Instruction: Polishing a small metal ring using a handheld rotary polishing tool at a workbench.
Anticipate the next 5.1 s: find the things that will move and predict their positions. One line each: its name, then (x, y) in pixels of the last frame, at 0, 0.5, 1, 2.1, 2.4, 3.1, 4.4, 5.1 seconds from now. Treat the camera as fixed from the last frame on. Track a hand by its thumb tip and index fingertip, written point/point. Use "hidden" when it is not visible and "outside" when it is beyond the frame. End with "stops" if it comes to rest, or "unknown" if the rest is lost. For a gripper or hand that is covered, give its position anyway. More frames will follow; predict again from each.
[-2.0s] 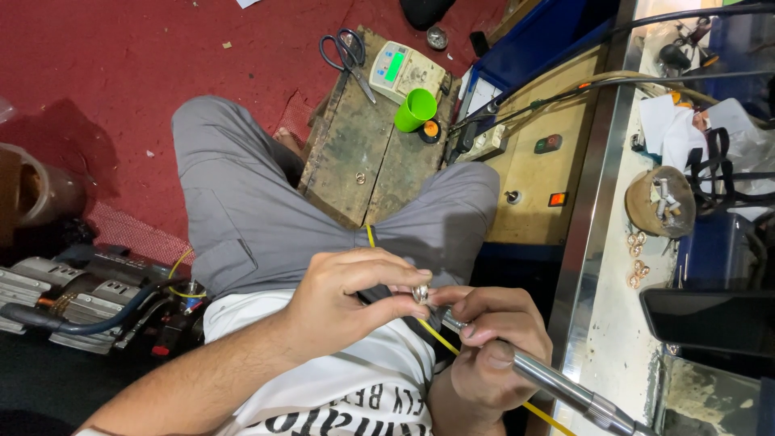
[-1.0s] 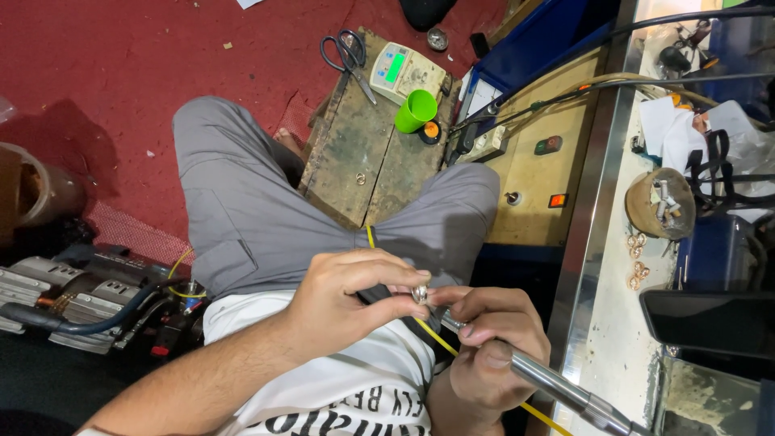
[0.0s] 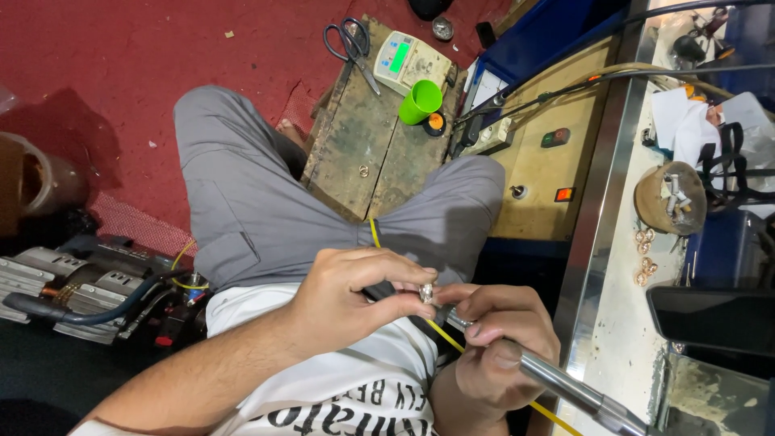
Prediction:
small metal ring: (427, 292) (428, 293) (426, 293) (425, 288) (436, 291) (437, 299) (437, 310) (436, 311)
steel rotary polishing handpiece: (550, 377) (550, 378) (546, 377) (521, 344) (535, 356) (563, 379) (555, 394) (557, 393)
left hand: (432, 313)/(429, 279) (432, 310)/(429, 279) (431, 309)/(428, 282) (429, 301)/(429, 276) (437, 306)/(439, 278) (439, 314)/(439, 289) (443, 325)/(435, 300) (448, 331)/(434, 303)
right hand: (513, 347)/(473, 329) (511, 351)/(475, 330) (509, 351)/(472, 330) (495, 316)/(470, 326) (506, 324)/(480, 324) (531, 356)/(484, 333) (528, 376)/(486, 347) (532, 376)/(490, 349)

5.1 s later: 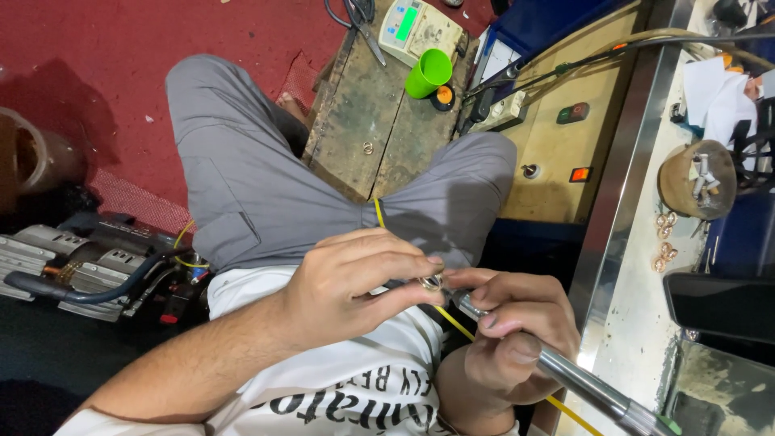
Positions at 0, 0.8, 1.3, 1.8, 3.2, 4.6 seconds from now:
right hand: (530, 349)/(487, 321) (532, 355)/(486, 329) (536, 363)/(488, 335) (536, 363)/(489, 337) (531, 350)/(490, 327) (533, 349)/(493, 323)

